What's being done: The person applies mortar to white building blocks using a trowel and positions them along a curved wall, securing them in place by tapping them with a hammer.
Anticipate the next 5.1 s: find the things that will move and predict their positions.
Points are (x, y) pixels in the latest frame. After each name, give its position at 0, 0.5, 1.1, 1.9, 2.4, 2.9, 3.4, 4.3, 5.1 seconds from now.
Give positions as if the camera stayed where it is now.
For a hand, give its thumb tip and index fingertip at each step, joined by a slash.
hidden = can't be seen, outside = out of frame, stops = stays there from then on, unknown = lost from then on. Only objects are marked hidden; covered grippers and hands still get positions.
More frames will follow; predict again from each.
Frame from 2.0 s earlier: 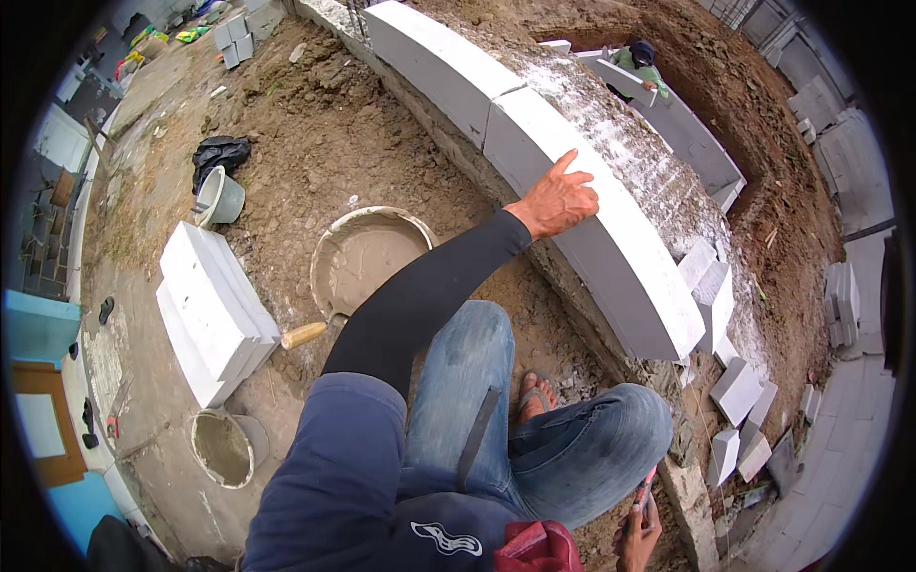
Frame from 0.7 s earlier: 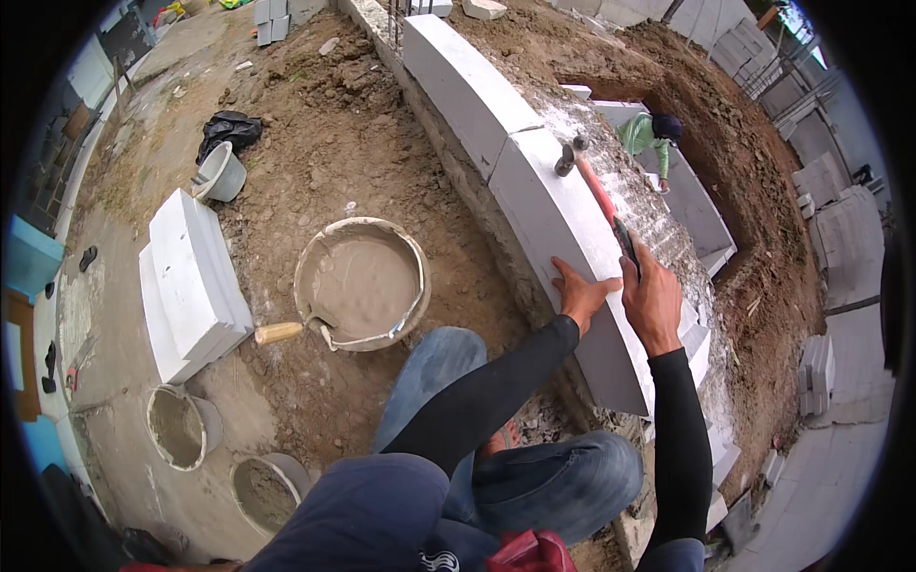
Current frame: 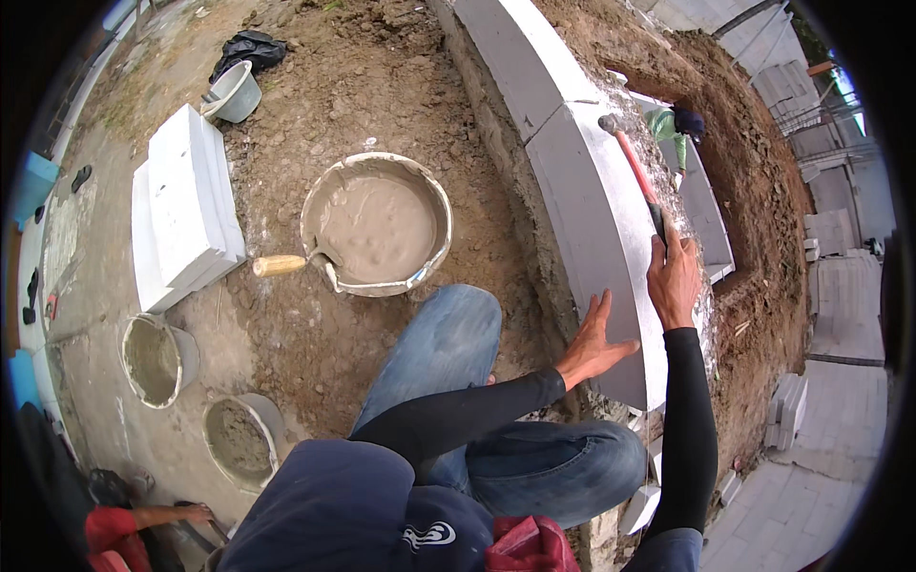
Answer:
red and black handled hammer: (641, 177) (638, 187) (630, 207) stops
trowel with wooden handle: (315, 257) (315, 257) (315, 257) (370, 207) (421, 256) (423, 367) (505, 346) (508, 221) (494, 501)
left hand: (637, 343)/(601, 290) (575, 369)/(571, 339) (461, 420)/(447, 366) outside/(383, 557) (396, 565)/(356, 523) (396, 562)/(361, 521) outside/(354, 537) (337, 565)/(324, 528) (349, 570)/(335, 535)
right hand: (658, 241)/(667, 213) (638, 224)/(656, 193) (364, 272)/(357, 237) (378, 191)/(396, 179) (466, 259)/(453, 278) (453, 402)/(426, 410) (511, 367)/(515, 371) (505, 228)/(508, 235) (492, 521)/(495, 519)

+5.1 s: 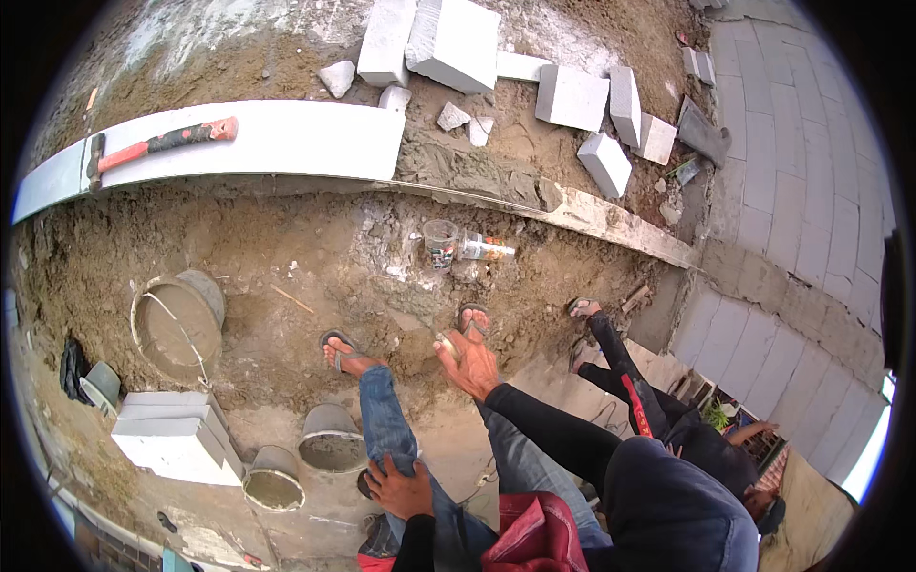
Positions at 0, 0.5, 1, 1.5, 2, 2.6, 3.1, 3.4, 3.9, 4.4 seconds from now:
trowel with wooden handle: (431, 329) (601, 233) (608, 246) (561, 241) (542, 327) (352, 262) (222, 212) (226, 208) (267, 233) (284, 212)
left hand: (416, 467)/(385, 457) (428, 463)/(398, 455) (438, 465)/(407, 457) (427, 470)/(396, 459) (428, 467)/(396, 456) (422, 466)/(393, 457) (406, 469)/(379, 461) (406, 471)/(378, 462) (412, 471)/(383, 461) (419, 471)/(390, 462)
right hand: (441, 349)/(451, 336) (593, 263)/(600, 251) (600, 274)/(607, 265) (557, 254)/(545, 253) (539, 343)/(542, 344) (369, 271)/(378, 260) (235, 220)/(250, 204) (239, 216)/(254, 206) (284, 244)/(302, 229) (296, 221)/(313, 207)

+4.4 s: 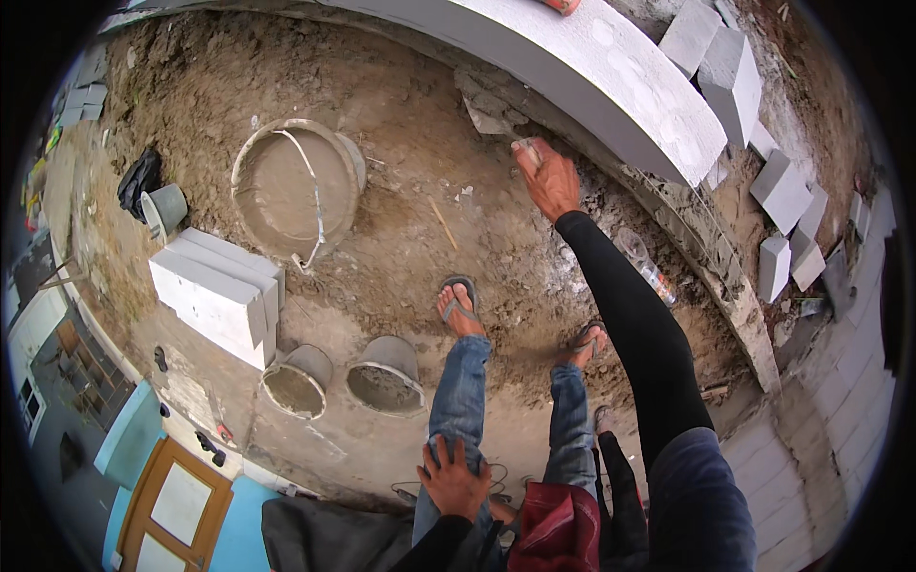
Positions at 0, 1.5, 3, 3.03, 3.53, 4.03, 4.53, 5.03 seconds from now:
trowel with wooden handle: (508, 132) (705, 352) (645, 273) (644, 274) (699, 288) (674, 259) (643, 214) (695, 265)
left hand: (485, 464)/(459, 441) (485, 458)/(462, 437) (465, 451)/(446, 426) (463, 451)/(444, 426) (462, 448)/(443, 426) (468, 448)/(446, 427) (471, 451)/(448, 432) (475, 453)/(452, 432)
right hand: (516, 148)/(530, 145) (701, 379)/(704, 378) (639, 285)/(625, 281) (642, 287)/(627, 283) (699, 301)/(688, 306) (676, 269)/(661, 276) (637, 234)/(640, 246) (700, 288)/(704, 297)

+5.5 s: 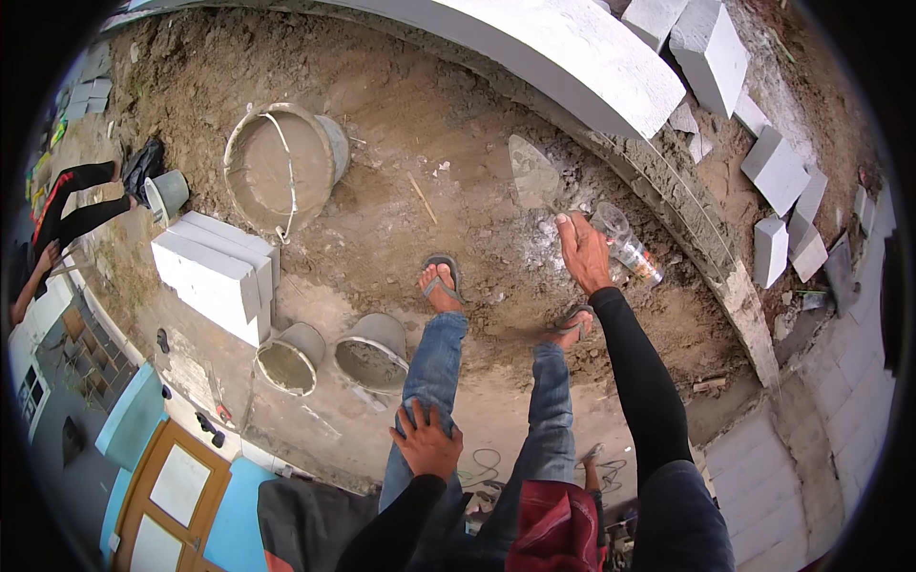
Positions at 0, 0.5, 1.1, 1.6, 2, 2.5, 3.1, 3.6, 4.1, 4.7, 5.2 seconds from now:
trowel with wooden handle: (548, 203) (547, 138) (593, 181) (659, 241) (691, 342) (728, 282) (703, 336) (656, 331) (690, 300) (648, 408) (743, 356)
left hand: (453, 432)/(430, 408) (458, 436)/(435, 413) (461, 435)/(438, 411) (458, 431)/(436, 408) (458, 427)/(435, 404) (463, 433)/(440, 413) (480, 440)/(450, 417) (477, 464)/(454, 436) (473, 458)/(451, 432) (518, 443)/(489, 412) (520, 347)/(452, 307)
right hand: (563, 222)/(568, 226) (559, 150)/(567, 156) (603, 196)/(616, 206) (658, 266)/(666, 270) (690, 361)/(693, 366) (722, 308)/(728, 304) (698, 352)/(703, 349) (657, 345)/(652, 341) (685, 309)/(675, 307) (646, 424)/(643, 422) (744, 389)/(737, 378)

